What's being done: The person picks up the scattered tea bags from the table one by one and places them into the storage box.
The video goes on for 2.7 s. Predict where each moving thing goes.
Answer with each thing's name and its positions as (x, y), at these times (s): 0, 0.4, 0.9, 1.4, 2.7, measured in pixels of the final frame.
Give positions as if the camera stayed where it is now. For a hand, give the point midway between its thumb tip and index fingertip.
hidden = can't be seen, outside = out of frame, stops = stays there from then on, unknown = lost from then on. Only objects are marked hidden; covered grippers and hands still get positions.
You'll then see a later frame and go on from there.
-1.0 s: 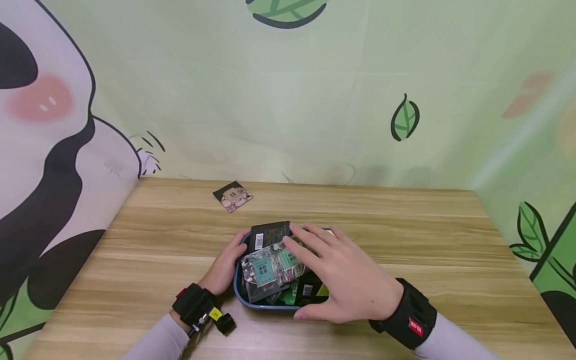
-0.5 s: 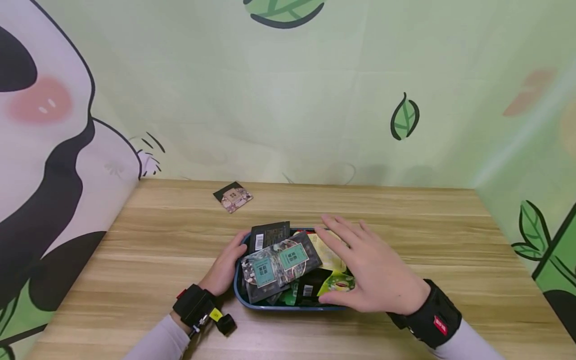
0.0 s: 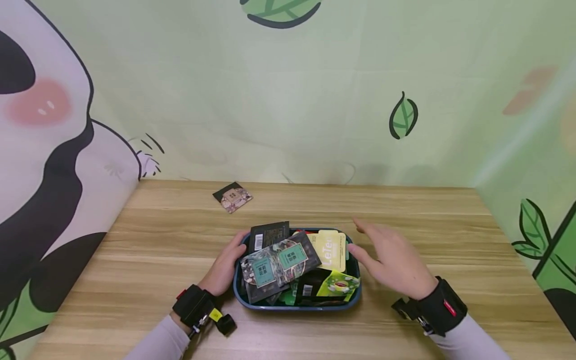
right hand: (343, 230) (342, 247) stops

